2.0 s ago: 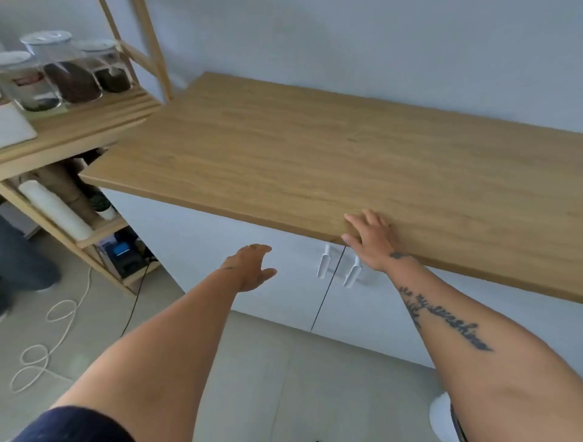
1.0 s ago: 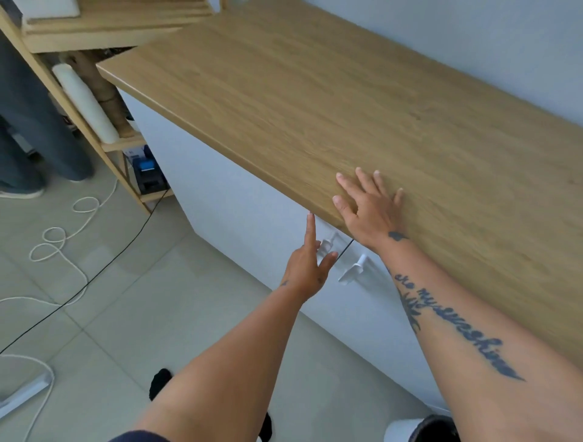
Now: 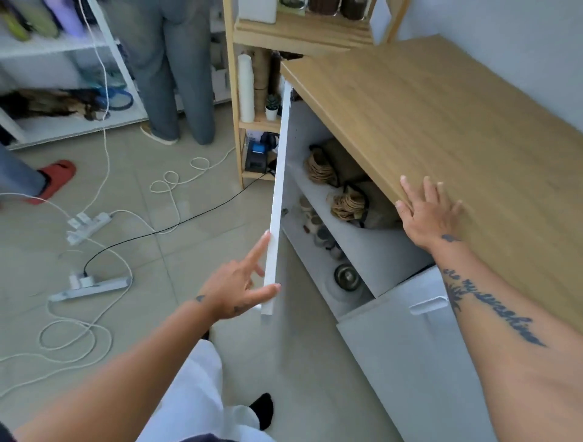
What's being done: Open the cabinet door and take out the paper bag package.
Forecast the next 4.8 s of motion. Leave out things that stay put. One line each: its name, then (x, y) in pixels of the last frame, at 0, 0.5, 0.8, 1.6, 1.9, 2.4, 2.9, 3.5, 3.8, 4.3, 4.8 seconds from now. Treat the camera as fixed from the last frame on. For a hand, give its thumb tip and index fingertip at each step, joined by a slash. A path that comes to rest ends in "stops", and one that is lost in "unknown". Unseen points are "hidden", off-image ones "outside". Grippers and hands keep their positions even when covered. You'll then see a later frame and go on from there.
white cabinet door: (276, 214) (240, 231) (221, 227) (212, 211) (232, 158) stops
thick striped package of paper bags: (369, 205) (369, 205) (369, 205) (369, 205) (369, 205) (369, 205) (369, 205) (369, 205) (376, 201) (373, 211) (357, 222)
left hand: (279, 285)/(270, 229) (206, 237)/(216, 194) (172, 214)/(181, 181) (184, 215)/(146, 170) (225, 221)/(213, 177) (243, 184)/(249, 168) (281, 195)/(289, 180) (332, 189)/(338, 182) (359, 187)/(366, 181) (357, 209)/(366, 193) (348, 213)/(358, 199)
right hand: (400, 201)/(404, 178) (401, 199)/(403, 178) (401, 200)/(404, 178) (392, 204)/(407, 180) (370, 207)/(399, 185) (321, 225)/(341, 215) (330, 233)/(344, 228) (366, 227)/(379, 223) (381, 209)/(397, 211) (376, 225)/(392, 218) (362, 233)/(389, 231)

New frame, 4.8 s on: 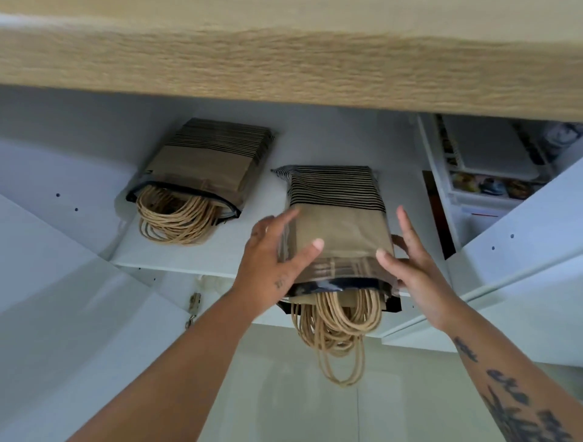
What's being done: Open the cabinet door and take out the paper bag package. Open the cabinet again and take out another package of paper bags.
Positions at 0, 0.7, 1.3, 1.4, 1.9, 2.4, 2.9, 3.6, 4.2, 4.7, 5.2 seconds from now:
thick striped package of paper bags: (337, 235) (328, 286) (308, 419) outside hidden hidden outside outside outside outside outside
left hand: (324, 243)/(300, 202) (320, 316)/(278, 254) outside/(238, 346) outside/(203, 376) unknown
right hand: (370, 246)/(396, 200) (345, 318)/(366, 257) outside/(365, 380) outside/(381, 432) unknown

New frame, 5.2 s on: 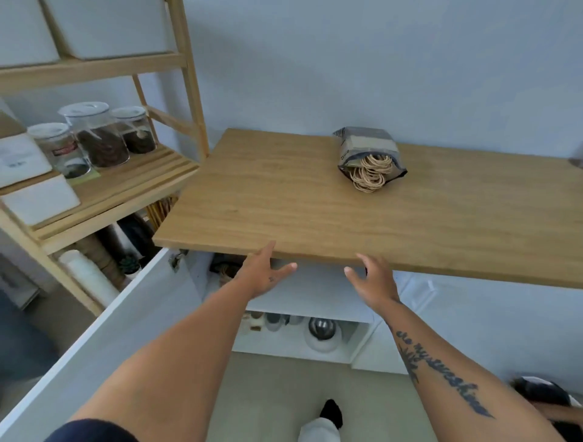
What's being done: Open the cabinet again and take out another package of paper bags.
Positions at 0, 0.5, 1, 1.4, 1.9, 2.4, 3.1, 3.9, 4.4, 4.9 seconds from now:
flat striped package of paper bags: (226, 265) (226, 265) (226, 265) (235, 267) (238, 264) (235, 282) (239, 303) (215, 340) (155, 376) (168, 307)
left hand: (297, 262)/(273, 238) (228, 311)/(209, 294) (220, 309)/(207, 296) (228, 277)/(220, 268) (236, 270)/(229, 258) (236, 299)/(237, 294) (239, 324)/(227, 301) (221, 368)/(210, 331) (167, 387)/(160, 332) (164, 326)/(159, 259)
right hand: (347, 266)/(356, 253) (298, 314)/(305, 303) (273, 290)/(277, 279) (258, 266)/(264, 256) (256, 268)/(261, 253) (262, 296)/(265, 278) (275, 327)/(275, 311) (265, 372)/(267, 343) (242, 386)/(246, 344) (251, 317)/(259, 276)

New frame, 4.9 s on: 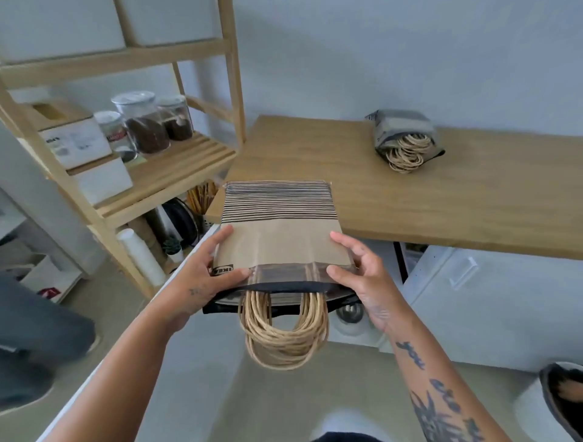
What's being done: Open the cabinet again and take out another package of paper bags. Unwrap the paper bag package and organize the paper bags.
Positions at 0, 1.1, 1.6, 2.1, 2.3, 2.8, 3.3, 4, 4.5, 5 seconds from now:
flat striped package of paper bags: (280, 242) (323, 142) (320, 130) stops
left hand: (251, 273)/(235, 220) (314, 158)/(296, 141) (323, 144)/(326, 131) (327, 149)/(330, 138) (331, 134)/(334, 135) (338, 137)/(344, 134) (338, 138)/(343, 135) (337, 144)/(343, 137) (336, 141)/(343, 137) (336, 137)/(344, 136)
right hand: (321, 271)/(326, 235) (346, 154)/(343, 142) (353, 137)/(354, 134) (355, 154)/(365, 149) (357, 158)/(364, 152) (358, 156)/(364, 154) (362, 148)/(362, 152) (371, 159)/(369, 160) (372, 162)/(373, 162) (355, 143)/(366, 142)

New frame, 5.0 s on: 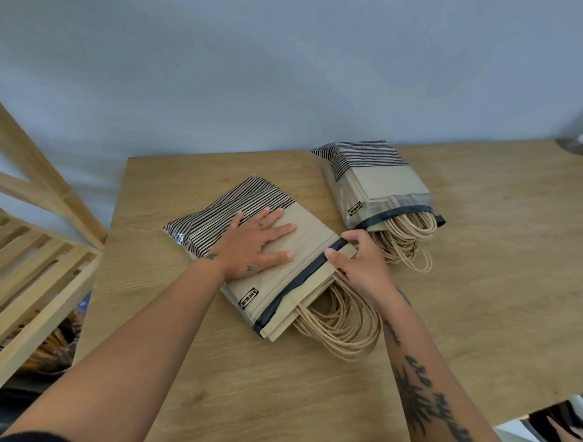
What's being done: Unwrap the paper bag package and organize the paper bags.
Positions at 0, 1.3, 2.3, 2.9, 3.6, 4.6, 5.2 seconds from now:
flat striped package of paper bags: (262, 246) (264, 239) (267, 232) (267, 233) (264, 226) (254, 187) (251, 197)
stack of brown paper bags: (301, 296) (303, 298) (289, 306) (298, 320) (293, 318) (292, 295) (288, 316)
left hand: (293, 255)/(296, 220) (292, 250)/(297, 220) (290, 256)/(291, 220) (290, 251)/(287, 218) (282, 241)/(282, 217) (269, 203)/(264, 179) (227, 264)/(217, 236)
right hand: (325, 248)/(338, 233) (344, 270)/(343, 250) (332, 276)/(340, 273) (345, 303)/(354, 301) (338, 311)/(333, 285) (343, 322)/(331, 282) (347, 347)/(327, 291)

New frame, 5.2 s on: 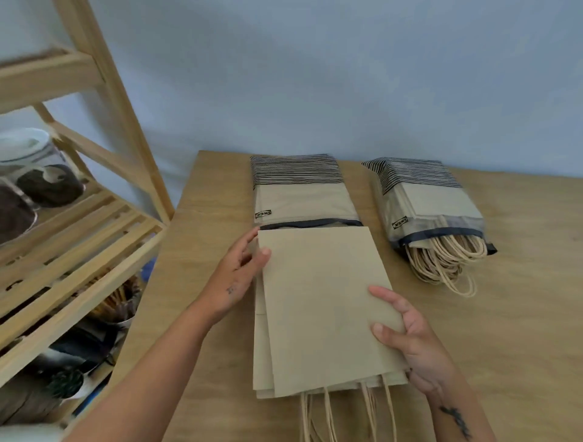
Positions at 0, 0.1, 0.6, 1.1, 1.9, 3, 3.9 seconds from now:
stack of brown paper bags: (323, 308) (307, 310) (229, 309) (200, 295) (190, 297) (177, 278) (183, 283)
left hand: (277, 250)/(267, 226) (272, 275)/(241, 231) (200, 304)/(200, 283) (214, 298)/(187, 254) (185, 285)/(170, 242) (158, 261)/(150, 220) (163, 253)/(159, 223)
right hand: (377, 345)/(363, 293) (351, 339)/(345, 291) (261, 295)/(256, 274) (229, 267)/(210, 262) (201, 275)/(186, 264) (204, 267)/(178, 246) (175, 289)/(175, 251)

